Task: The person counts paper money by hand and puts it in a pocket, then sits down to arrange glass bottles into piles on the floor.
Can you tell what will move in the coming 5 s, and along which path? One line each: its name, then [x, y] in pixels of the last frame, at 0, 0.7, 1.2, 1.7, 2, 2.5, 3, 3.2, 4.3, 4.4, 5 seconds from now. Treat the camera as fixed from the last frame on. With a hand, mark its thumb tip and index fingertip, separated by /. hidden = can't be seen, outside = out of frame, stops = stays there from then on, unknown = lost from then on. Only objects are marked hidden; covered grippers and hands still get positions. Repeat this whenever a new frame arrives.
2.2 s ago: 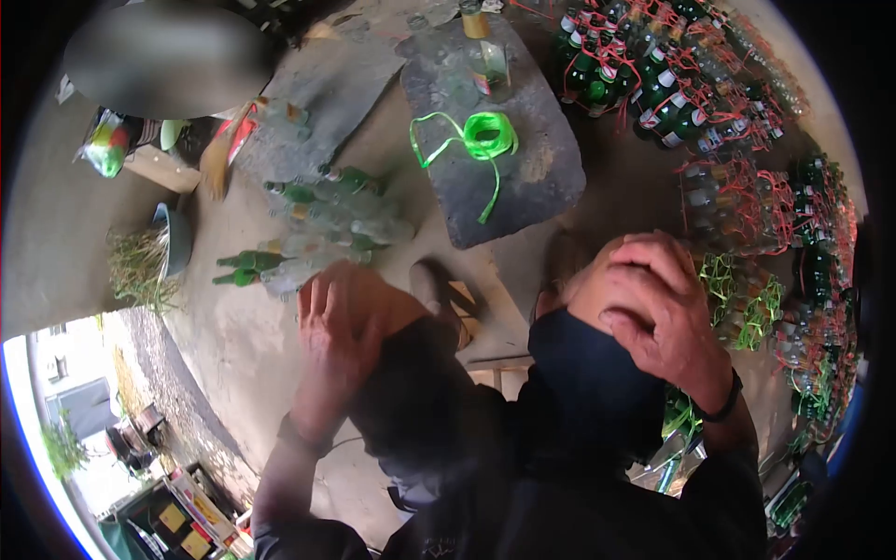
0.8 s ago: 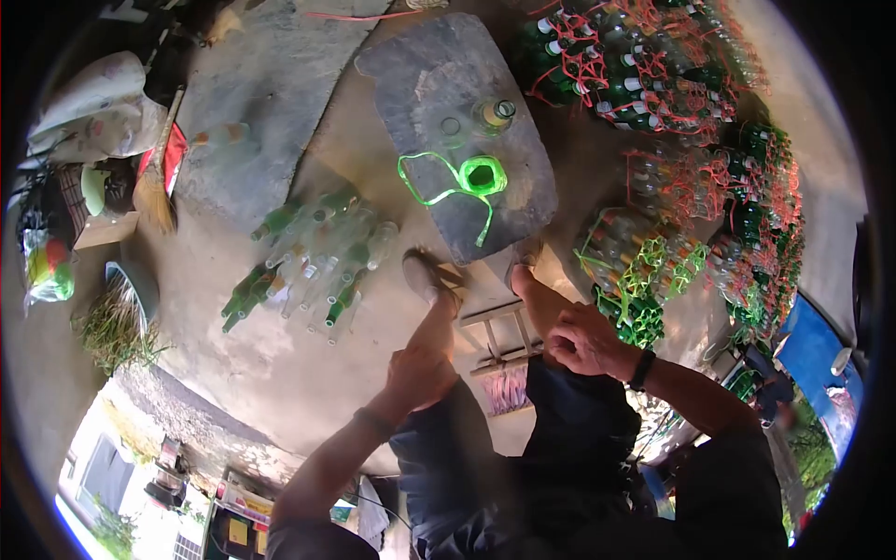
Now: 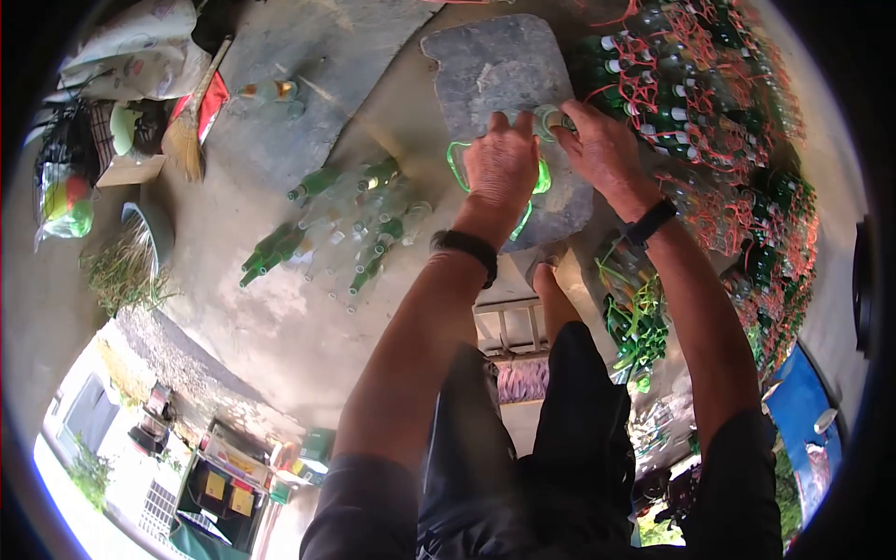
clear glass bottle with gold neck label: [549, 123] [474, 129] [411, 147] [418, 162] [419, 162] [415, 166] [412, 172] [412, 172] hidden hidden hidden
clear glass bottle: [504, 123] [407, 158] [378, 154] [398, 150] [397, 153] [396, 155] [396, 154] [394, 156] hidden hidden hidden
left hand: [538, 142]/[528, 123] [413, 160]/[397, 149] [378, 154]/[367, 147] [402, 158]/[392, 148] [401, 160]/[392, 151] [392, 160]/[381, 149] [390, 163]/[379, 148] [386, 166]/[373, 148] [392, 363]/[388, 350] [393, 374]/[389, 363] [361, 394]/[359, 381]
right hand: [556, 129]/[568, 114] [484, 137]/[497, 126] [416, 147]/[426, 140] [417, 168]/[423, 164] [414, 175]/[418, 170] [413, 181]/[419, 176] [414, 191]/[416, 179] [421, 195]/[423, 183] [600, 395]/[605, 387] [605, 402]/[609, 394] [574, 458]/[579, 452]

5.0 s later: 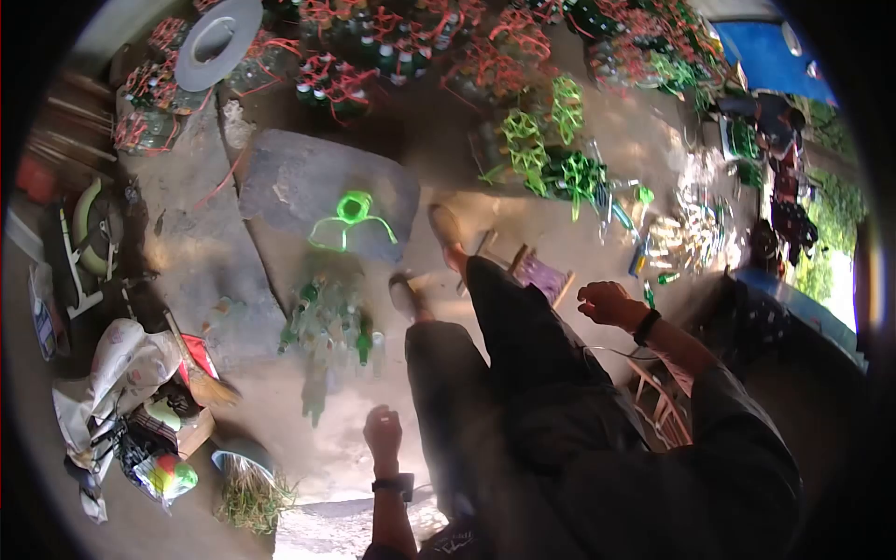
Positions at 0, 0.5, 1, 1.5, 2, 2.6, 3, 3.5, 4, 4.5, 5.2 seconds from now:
left hand: [389, 409]/[384, 404] [383, 431]/[380, 427] [375, 413]/[371, 409] [386, 426]/[379, 422] [449, 435]/[440, 432] [528, 402]/[523, 398] [567, 396]/[558, 399] [588, 376]/[584, 375] [649, 315]/[643, 309] [658, 297]/[654, 293] [682, 244]/[676, 243]
right hand: [580, 309]/[580, 300] [568, 414]/[568, 410] [552, 438]/[552, 436] [537, 469]/[535, 465] [546, 481]/[543, 479] [552, 477]/[545, 476] [605, 445]/[602, 445] [677, 374]/[675, 373] [694, 324]/[692, 322] [711, 281]/[709, 279] [721, 158]/[719, 146]

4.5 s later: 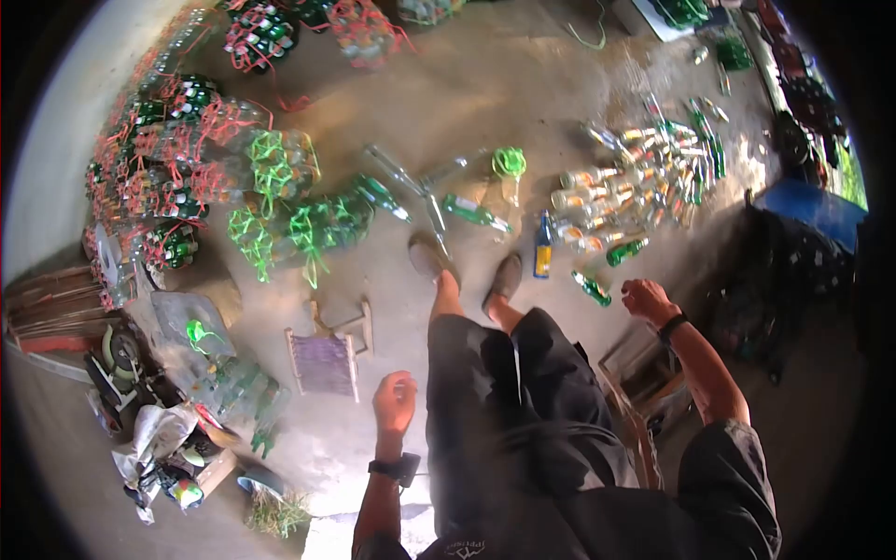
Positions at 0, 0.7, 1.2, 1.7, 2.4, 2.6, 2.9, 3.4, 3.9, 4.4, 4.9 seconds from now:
roll of green plastic twine: [508, 162] [508, 162] [508, 162] [505, 161] [333, 199] [291, 227] [307, 230] stops
green glass bottle with white label: [472, 211] [472, 211] [472, 211] [472, 211] [472, 211] [472, 211] [472, 211] [472, 211] [472, 211] [472, 216] [456, 203]
clear glass bottle: [507, 195] [507, 195] [507, 195] [507, 195] [507, 195] [507, 195] [507, 195] [507, 195] [507, 195] [501, 201] [484, 199]
left hand: [410, 383]/[406, 377] [424, 300]/[421, 297] [502, 237]/[500, 238] [510, 224]/[507, 221] [421, 250]/[419, 248] [429, 265]/[431, 264] [433, 265]/[437, 266] [438, 264]/[441, 265] [423, 226]/[427, 228] [459, 230]/[438, 235] [460, 207]/[447, 223]
right hand: [626, 300]/[625, 294] [497, 66]/[487, 46] [529, 167]/[538, 159] [504, 162]/[513, 152] [329, 200]/[330, 191] [288, 231]/[286, 218] [302, 235]/[302, 223] [312, 229]/[309, 210] [465, 197]/[472, 201] [500, 230]/[513, 211] [475, 223]/[486, 199]

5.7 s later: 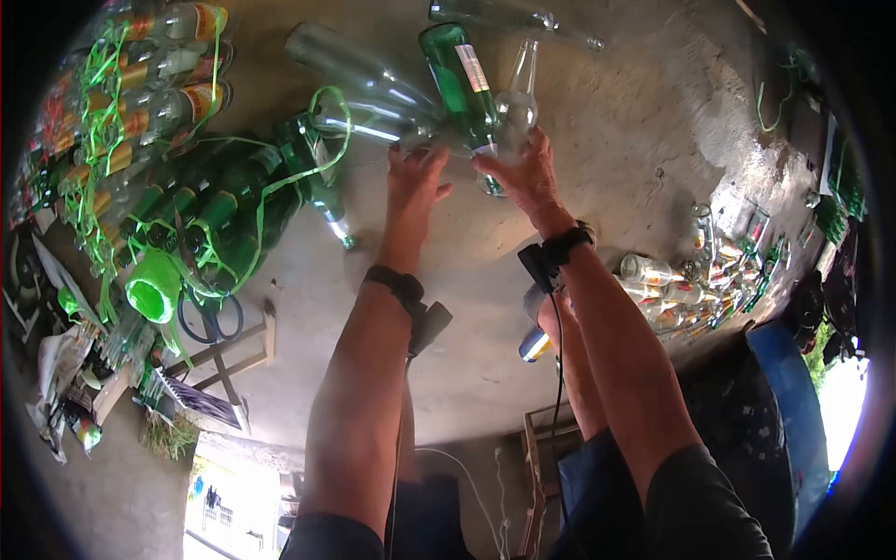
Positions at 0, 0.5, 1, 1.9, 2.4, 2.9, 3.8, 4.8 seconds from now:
green glass bottle with white label: [461, 87] [463, 24] [459, 30] [440, 40] outside stops
clear glass bottle: [518, 101] [518, 43] [510, 26] [492, 33] outside stops
clear glass bottle: [364, 122] [348, 70] outside stops
clear glass bottle: [357, 70] [349, 21] hidden hidden hidden outside hidden hidden
dark green glass bottle: [315, 175] [315, 175] [303, 152] [294, 81] [307, 91] stops
left hand: [446, 148]/[411, 140] [434, 91]/[393, 86] [359, 181]/[330, 177] [355, 88]/[350, 88] [362, 103]/[344, 96] [524, 237]/[478, 202] [718, 412]/[692, 369] [701, 392]/[680, 371]
right hand: [479, 161]/[529, 130] [477, 90]/[528, 75] [462, 59]/[493, 51] [443, 56]/[498, 54] [456, 63]/[489, 47] [606, 294]/[604, 284] [638, 411]/[624, 405] [631, 283]/[621, 309]

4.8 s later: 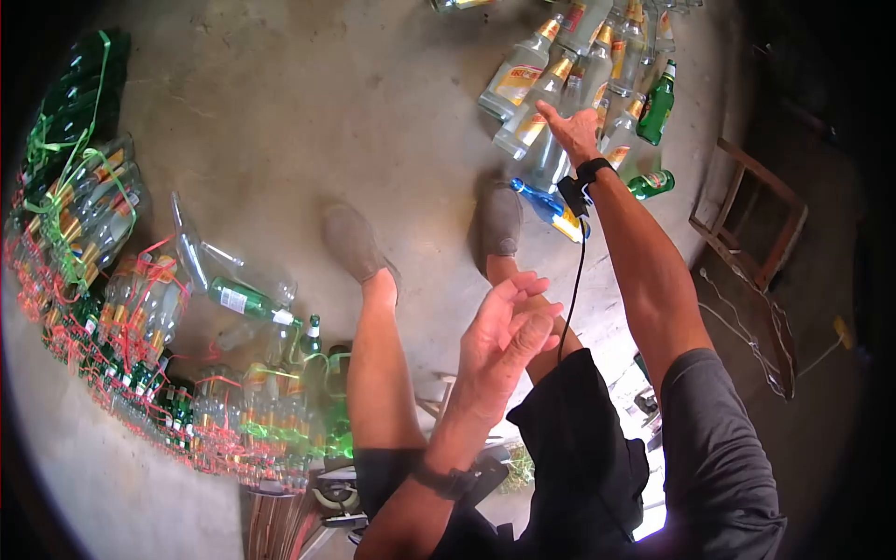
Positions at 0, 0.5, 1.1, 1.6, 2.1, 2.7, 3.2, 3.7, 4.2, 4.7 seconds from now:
clear glass bottle with yellow label: [533, 112] [507, 98] [435, 102] [294, 156] [216, 189] [178, 213] stops
clear glass bottle: [549, 157] [531, 141] [448, 145] [298, 191] [219, 227] [189, 230] stops
clear glass bottle with red label: [518, 73] [518, 73] [518, 73] [518, 73] [518, 73] [518, 73] [437, 21] [326, 75] [264, 176] [240, 206]
left hand: [540, 312]/[533, 274] [548, 301]/[546, 266] [524, 296]/[534, 257] [370, 277]/[401, 260] [278, 310]/[294, 287] [311, 287]/[327, 263] [380, 253]/[416, 240] [352, 259]/[397, 247] [310, 279]/[353, 257] [274, 306]/[299, 283]
right hand: [538, 106]/[581, 114] [504, 86]/[535, 91] [439, 80]/[456, 81] [282, 147]/[306, 129] [202, 186]/[219, 170] [258, 156]/[248, 138] [489, 31]/[483, 5] [376, 102]/[382, 75] [314, 172]/[309, 159] [284, 225]/[282, 216]

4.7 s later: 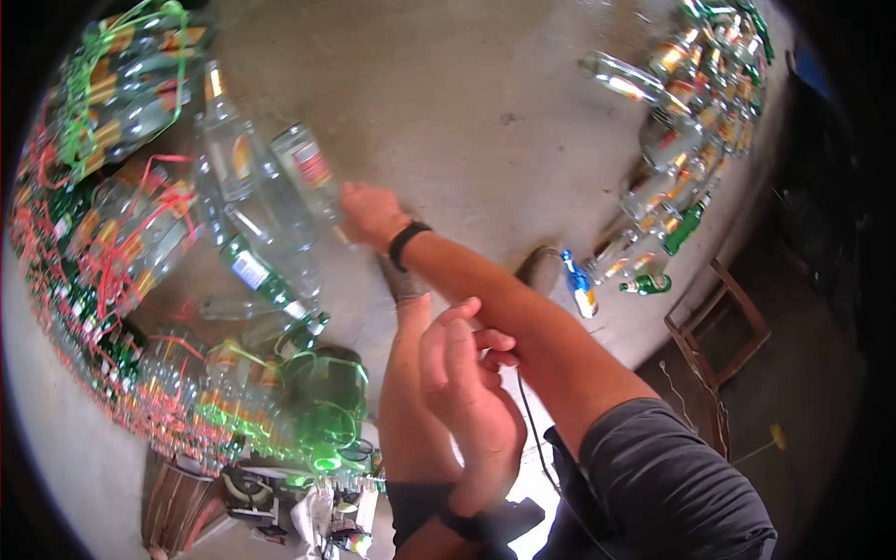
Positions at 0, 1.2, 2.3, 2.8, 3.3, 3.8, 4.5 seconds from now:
clear glass bottle with gold neck label: [630, 80] [383, 143] [255, 219] stops
clear glass bottle with orange label: hidden hidden [654, 192] [654, 192] [654, 189] [672, 198] [670, 276]
left hand: [451, 326]/[468, 306] [519, 298]/[528, 295] [524, 328]/[517, 317] [564, 323]/[549, 308] [584, 325]/[579, 321] [586, 329]/[582, 326] [596, 364]/[602, 326]
right hand: [353, 211]/[353, 200] [419, 159]/[411, 126] [417, 176]/[420, 150] [635, 205]/[652, 218] [630, 191]/[638, 198] [648, 207]/[646, 212] [649, 325]/[660, 291]

